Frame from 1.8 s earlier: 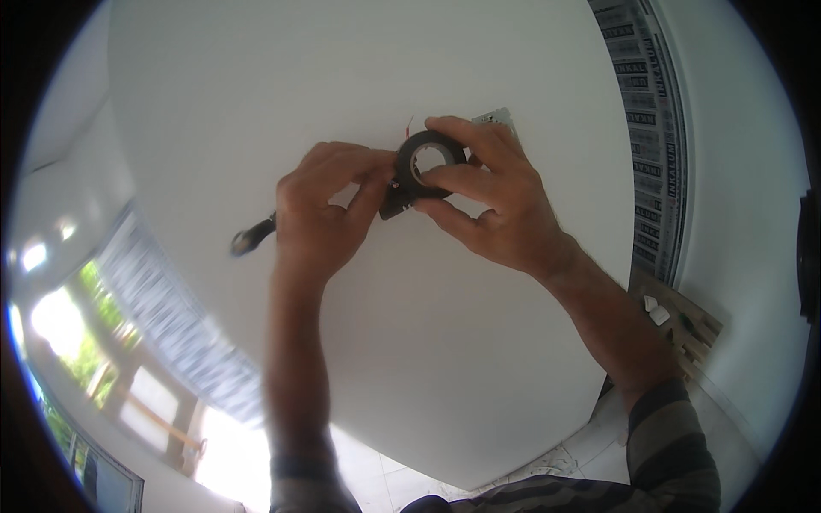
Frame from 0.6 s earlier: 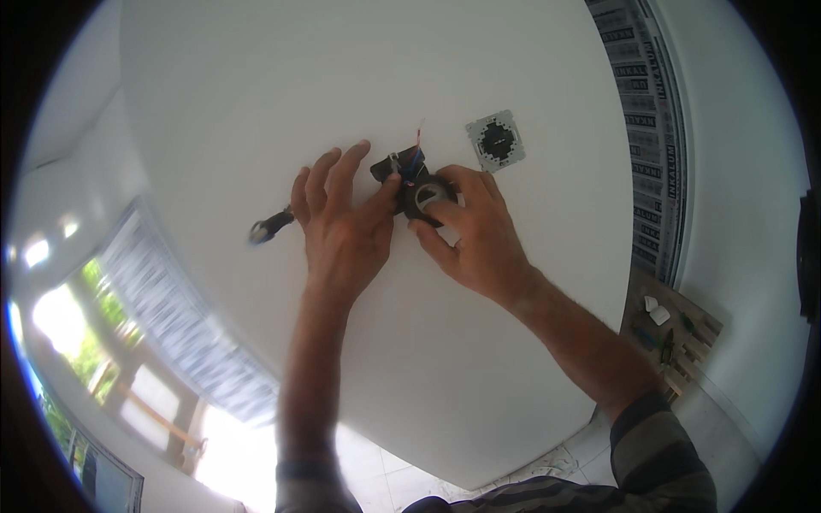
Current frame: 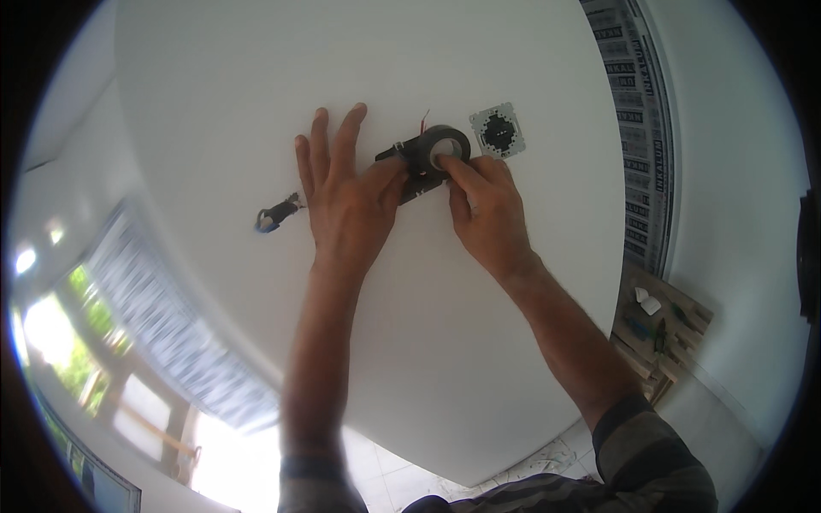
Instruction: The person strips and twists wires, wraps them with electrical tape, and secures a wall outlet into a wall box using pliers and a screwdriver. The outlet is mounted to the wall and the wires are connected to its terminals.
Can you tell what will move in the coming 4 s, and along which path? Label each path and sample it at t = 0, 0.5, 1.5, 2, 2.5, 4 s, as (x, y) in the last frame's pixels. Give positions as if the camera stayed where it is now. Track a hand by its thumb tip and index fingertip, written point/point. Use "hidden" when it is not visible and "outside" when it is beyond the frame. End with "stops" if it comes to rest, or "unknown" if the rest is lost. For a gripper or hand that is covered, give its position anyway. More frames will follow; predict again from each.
black electrical tape roll: (444, 150) (410, 175) (443, 178) (447, 161) (447, 158) (459, 144)
right hand: (445, 189)/(443, 160) (408, 194)/(407, 176) (435, 206)/(434, 186) (443, 197)/(442, 181) (439, 197)/(443, 175) (446, 185)/(451, 160)

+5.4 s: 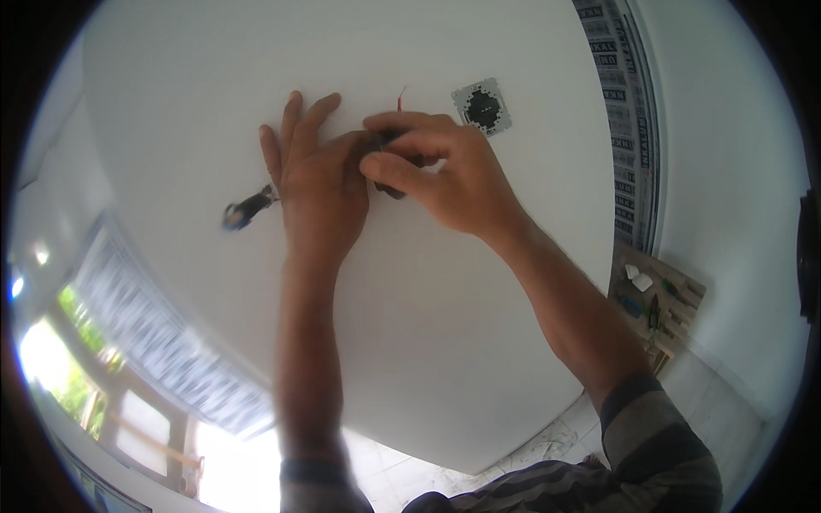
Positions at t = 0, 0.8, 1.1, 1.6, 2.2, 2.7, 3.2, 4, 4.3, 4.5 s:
black electrical tape roll: (382, 160) (421, 136) (395, 188) (365, 140) (396, 114) (424, 142) (393, 152) (406, 167) (384, 148) (403, 121)
left hand: (354, 147)/(364, 133) (397, 152)/(374, 146) (386, 138)/(370, 137) (357, 151)/(345, 130) (358, 141)/(364, 108) (373, 151)/(374, 139) (370, 152)/(372, 144) (372, 147)/(378, 137) (362, 152)/(377, 144) (368, 155)/(377, 147)
right hand: (381, 169)/(379, 160) (416, 172)/(418, 161) (380, 208)/(384, 193) (386, 167)/(373, 151) (421, 142)/(406, 124) (427, 177)/(428, 156) (402, 157)/(387, 143) (391, 187)/(399, 181) (401, 161)/(386, 147) (431, 154)/(408, 124)

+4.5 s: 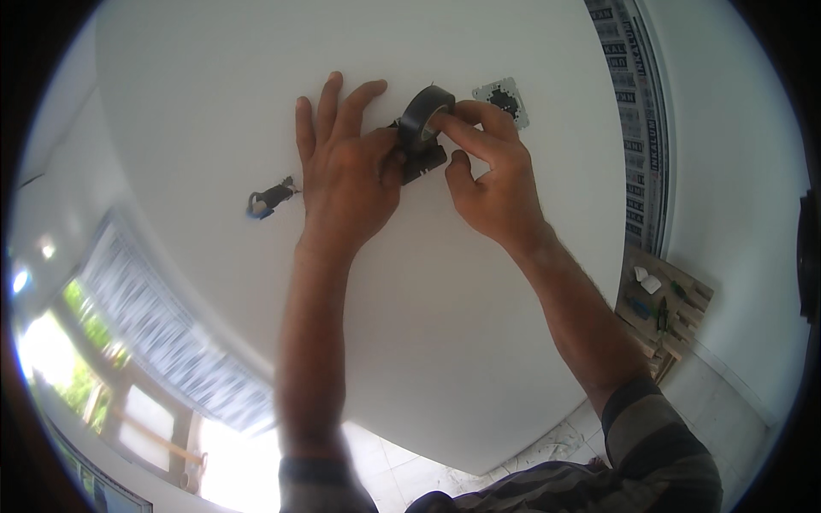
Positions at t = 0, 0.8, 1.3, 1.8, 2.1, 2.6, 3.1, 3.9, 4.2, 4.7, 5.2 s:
black electrical tape roll: (426, 118) (443, 108) (443, 113) (449, 135) (459, 147) (348, 319) (576, 376) hidden hidden hidden hidden
bundle of electrical wires: hidden hidden hidden (417, 125) (422, 121) (373, 139) (389, 144) (372, 180) (366, 165) (360, 165) (345, 171)
left hand: (390, 151)/(399, 143) (413, 177)/(418, 163) (411, 146)/(410, 135) (407, 141)/(411, 130) (408, 141)/(412, 129) (365, 135)/(364, 119) (375, 149)/(365, 140) (363, 183)/(358, 203) (363, 169)/(356, 187) (364, 170)/(371, 185) (357, 182)/(350, 190)
right hand: (453, 151)/(431, 121) (453, 137)/(446, 111) (452, 146)/(451, 123) (448, 172)/(452, 150) (445, 171)/(448, 132) (366, 346)/(378, 314) (568, 384)/(575, 383) (631, 333)/(633, 325) (632, 339)/(635, 331) (626, 340)/(630, 332) (622, 341)/(626, 332)

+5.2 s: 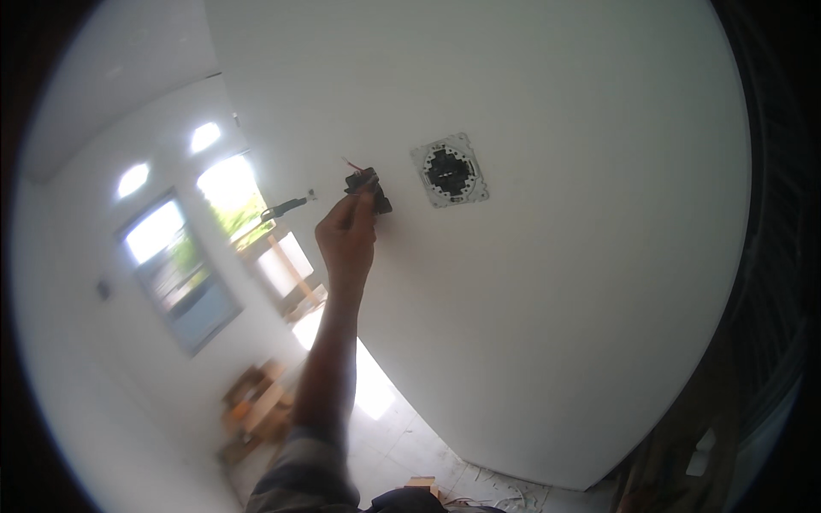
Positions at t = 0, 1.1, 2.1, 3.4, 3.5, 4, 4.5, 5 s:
bundle of electrical wires: (367, 185) (383, 178) (385, 175) (388, 176) (387, 176) (390, 176) (398, 170) (396, 167)
left hand: (367, 197)/(373, 198) (379, 205)/(379, 192) (381, 183)/(374, 178) (383, 199)/(385, 192) (386, 196)/(385, 190) (391, 194)/(388, 192) (394, 196)/(387, 194) (404, 193)/(391, 189)
right hand: (638, 486)/(651, 482) (580, 462)/(587, 459) (394, 185)/(394, 184) (394, 179)/(400, 181) (395, 177)/(399, 179) (394, 175)/(399, 175) (403, 170)/(402, 167) (396, 166)/(401, 168)

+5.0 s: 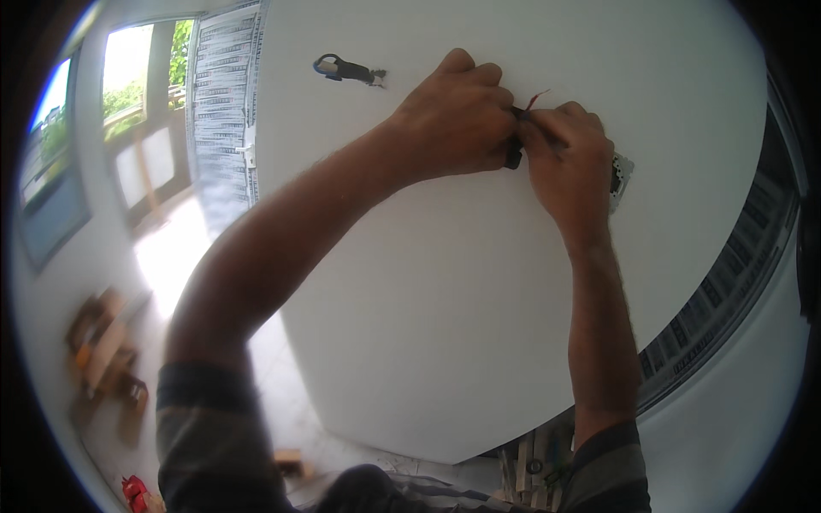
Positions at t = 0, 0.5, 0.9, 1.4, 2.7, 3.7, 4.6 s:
bundle of electrical wires: (518, 122) (516, 119) (511, 119) (510, 120) (494, 130) (483, 123) (481, 122)
left hand: (497, 147)/(488, 135) (494, 134)/(483, 141) (494, 133)/(481, 142) (487, 129)/(481, 134) (477, 133)/(502, 70) (473, 114)/(469, 96) (474, 128)/(470, 110)
right hand: (524, 123)/(526, 127) (523, 123)/(521, 125) (521, 123)/(521, 121) (521, 120)/(521, 118) (520, 146)/(525, 141) (506, 135)/(513, 130) (509, 129)/(519, 128)

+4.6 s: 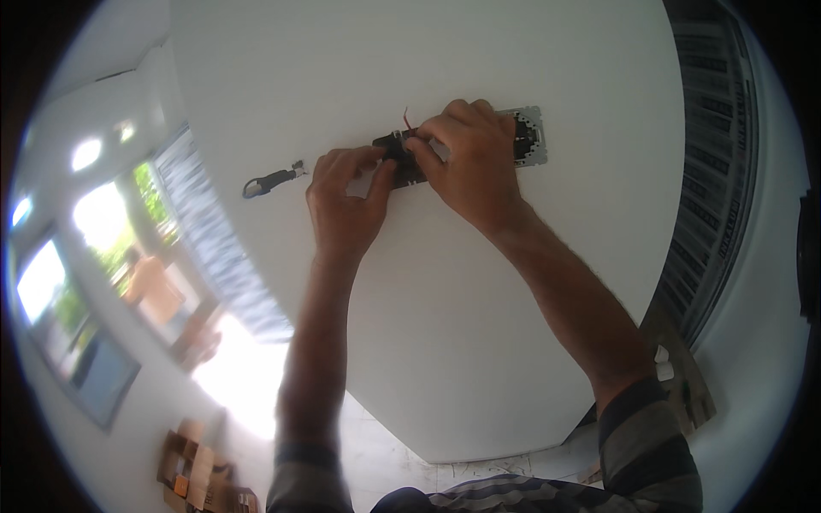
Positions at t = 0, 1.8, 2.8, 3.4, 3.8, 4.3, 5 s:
green and black pliers: hidden (664, 404) hidden (602, 389) (500, 301) (471, 245) (508, 243)
bundle of electrical wires: (402, 149) hidden (348, 165) (410, 153) (418, 154) (425, 152) (430, 146)
left hand: (390, 163)/(379, 151) (281, 272)/(267, 250) (358, 282)/(357, 278) (395, 173)/(396, 157) (403, 179)/(401, 175) (409, 180)/(406, 180) (409, 141)/(404, 124)
right hand: (417, 147)/(424, 141) (611, 427)/(614, 427) (652, 408)/(656, 409) (596, 414)/(591, 395) (498, 333)/(488, 319) (462, 265)/(463, 272) (491, 264)/(496, 275)

